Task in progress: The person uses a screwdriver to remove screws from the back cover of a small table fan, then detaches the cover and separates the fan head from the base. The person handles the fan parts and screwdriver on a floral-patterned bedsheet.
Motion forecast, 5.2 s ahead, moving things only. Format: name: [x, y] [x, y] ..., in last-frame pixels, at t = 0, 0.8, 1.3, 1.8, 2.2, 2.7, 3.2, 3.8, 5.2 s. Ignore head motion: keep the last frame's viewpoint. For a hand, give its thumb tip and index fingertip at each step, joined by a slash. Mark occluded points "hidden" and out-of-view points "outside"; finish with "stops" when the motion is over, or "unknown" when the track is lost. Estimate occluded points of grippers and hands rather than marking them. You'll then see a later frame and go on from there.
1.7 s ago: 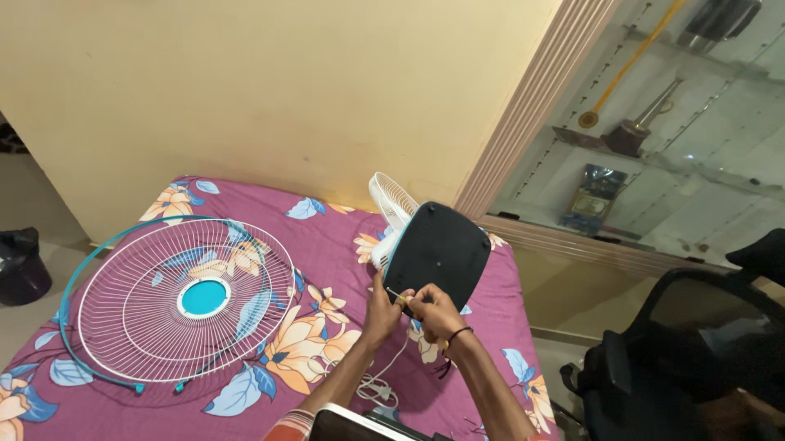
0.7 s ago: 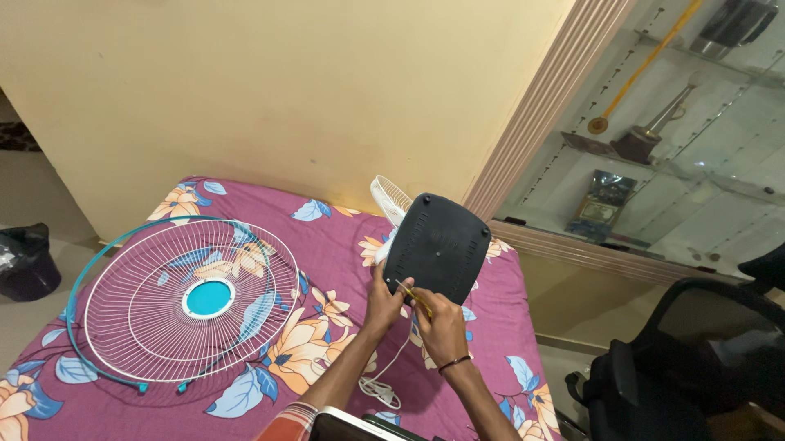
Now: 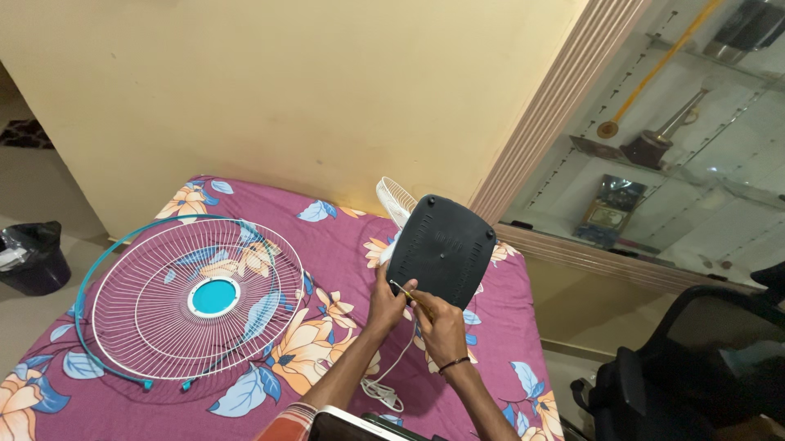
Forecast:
small table fan with black base: [437, 249] [438, 248] [444, 253] [443, 257] [451, 258] [446, 260] [441, 261] stops
yellow-handled screwdriver: [410, 296] [406, 290] [409, 294] [412, 297] [430, 306] [416, 303] [403, 300] [401, 296] [465, 320]
left hand: [416, 282]/[393, 258] [416, 279]/[391, 257] [405, 280]/[393, 260] [408, 293]/[390, 265] [423, 300]/[395, 268] [418, 296]/[400, 278] [401, 290]/[397, 275] [401, 291]/[383, 259] [418, 283]/[409, 277]
right hand: [415, 304]/[411, 291] [412, 297]/[411, 296] [408, 294]/[408, 293] [419, 295]/[410, 296] [431, 309]/[427, 299] [432, 319]/[425, 309] [408, 310]/[409, 309] [405, 292]/[402, 291] [461, 328]/[466, 307]

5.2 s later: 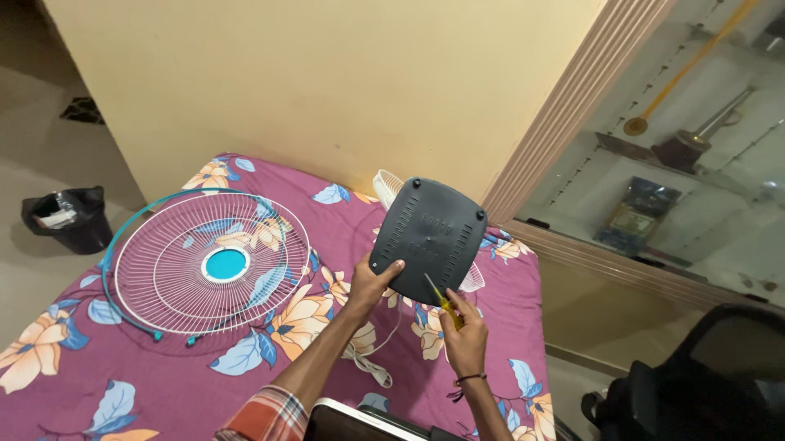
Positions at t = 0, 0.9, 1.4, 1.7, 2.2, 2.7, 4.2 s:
small table fan with black base: [427, 240] [408, 233] [420, 251] [421, 249] [419, 250] [420, 250] [421, 240]
yellow-handled screwdriver: [446, 304] [405, 301] [395, 291] [390, 289] [381, 287] [369, 282] [391, 281]
left hand: [402, 262]/[396, 257] [383, 255]/[365, 235] [398, 271]/[377, 240] [397, 273]/[377, 243] [396, 274]/[376, 244] [391, 275]/[378, 251] [398, 265]/[380, 243]
right hand: [442, 311]/[449, 291] [406, 309]/[409, 294] [404, 305]/[403, 286] [402, 302]/[397, 288] [392, 298]/[388, 284] [386, 295]/[377, 275] [400, 288]/[400, 288]

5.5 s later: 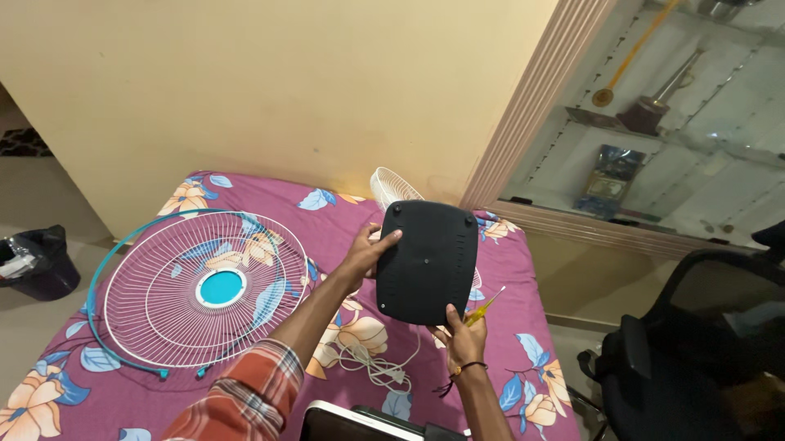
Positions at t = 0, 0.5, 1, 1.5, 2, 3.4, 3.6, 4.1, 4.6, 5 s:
small table fan with black base: [424, 257] [437, 279] [463, 292] [429, 289] [431, 302] [433, 257] [443, 255] [432, 253] [432, 250] [438, 253]
yellow-handled screwdriver: [480, 312] [489, 333] [525, 351] [514, 328] [514, 330] [518, 290] [524, 291] [512, 306] [512, 324] [518, 327]
left hand: [398, 234]/[380, 229] [422, 272]/[420, 273] [451, 292]/[445, 286] [413, 309]/[409, 295] [409, 321]/[386, 307] [448, 293]/[449, 286] [457, 287]/[456, 281] [453, 297]/[439, 285] [448, 292]/[438, 282] [446, 291]/[443, 279]
right hand: [450, 307]/[457, 306] [460, 332]/[467, 323] [496, 351]/[507, 352] [487, 327]/[495, 330] [483, 334]/[496, 325] [493, 292]/[502, 298] [523, 299]/[510, 298] [514, 315]/[516, 311] [515, 329]/[516, 320] [526, 334]/[526, 323]

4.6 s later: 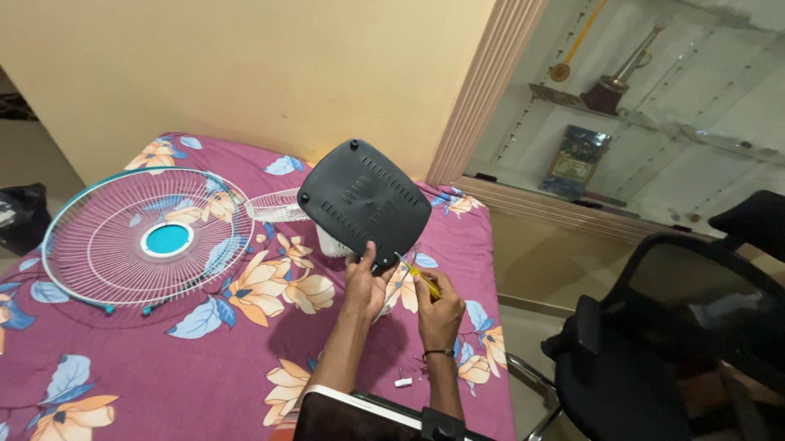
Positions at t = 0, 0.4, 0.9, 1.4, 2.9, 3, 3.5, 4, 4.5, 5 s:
small table fan with black base: [359, 206] [363, 208] [368, 206] [369, 206] [375, 208] [375, 208] [382, 212] [381, 209] stops
yellow-handled screwdriver: [418, 274] [415, 272] [413, 268] [413, 268] [415, 268] [413, 267] [414, 261] stops
left hand: [369, 245]/[366, 239] [365, 243]/[368, 236] [369, 242]/[378, 240] [370, 239]/[376, 235] [384, 234]/[392, 240] [384, 232]/[393, 239] [395, 233]/[399, 240] [390, 229]/[391, 232] [387, 227]/[387, 229] [387, 227]/[385, 229]
right hand: [420, 278]/[424, 272] [421, 278]/[424, 270] [419, 277]/[420, 266] [420, 278]/[419, 267] [419, 272]/[422, 267] [421, 270]/[420, 265] [425, 273]/[425, 270] [429, 261]/[422, 246] [430, 264]/[421, 254] [427, 263]/[418, 252]

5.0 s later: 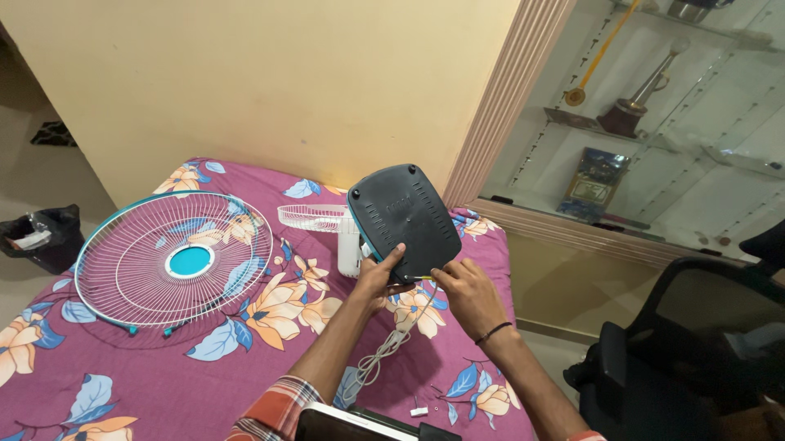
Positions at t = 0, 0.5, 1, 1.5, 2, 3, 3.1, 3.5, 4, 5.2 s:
small table fan with black base: [394, 225] [394, 225] [396, 227] [397, 229] [400, 233] [410, 251] [409, 249] [406, 241] [401, 234] [410, 248]
yellow-handled screwdriver: [426, 278] [424, 277] [422, 279] [424, 280] [423, 285] [428, 304] [429, 305] [431, 311] [425, 294] [422, 312]
left hand: [402, 246]/[401, 249] [401, 247]/[402, 249] [405, 249]/[404, 250] [407, 250]/[407, 253] [411, 258]/[408, 263] [422, 285]/[418, 292] [419, 283]/[416, 285] [414, 273]/[401, 266] [406, 256]/[406, 259] [417, 279]/[407, 272]
right hand: [443, 284]/[433, 272] [442, 285]/[431, 273] [437, 286]/[430, 276] [443, 286]/[433, 276] [437, 285]/[437, 285] [432, 308]/[440, 308] [434, 308]/[439, 307] [438, 308]/[435, 322] [430, 304]/[428, 291] [429, 313]/[425, 321]

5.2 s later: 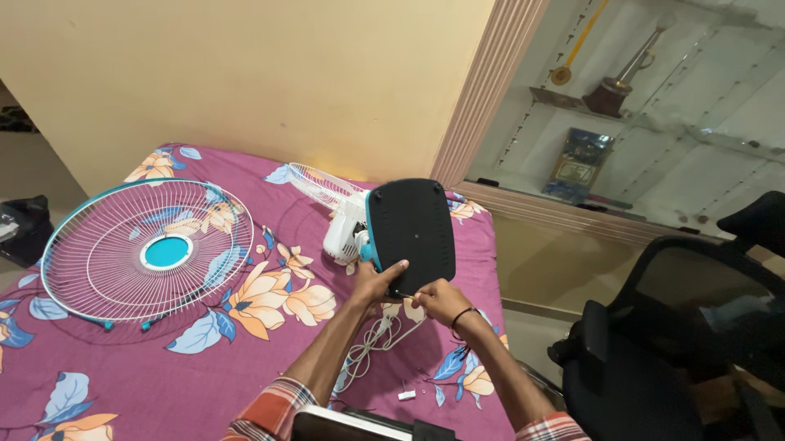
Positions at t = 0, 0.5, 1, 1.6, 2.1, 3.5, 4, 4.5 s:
yellow-handled screwdriver: [411, 296] [414, 307] [412, 317] [408, 298] [403, 294] [396, 305] [394, 307] [424, 283]
left hand: [405, 264]/[395, 257] [407, 267]/[395, 263] [406, 271]/[395, 264] [401, 260]/[393, 256] [396, 262]/[392, 264] [392, 271]/[389, 270] [389, 268]/[386, 266] [377, 259]/[374, 260]
right hand: [418, 297]/[414, 305] [419, 303]/[411, 315] [417, 310]/[401, 317] [411, 295]/[415, 298] [417, 305]/[413, 292] [397, 304]/[399, 303] [400, 304]/[392, 318] [419, 294]/[420, 298]

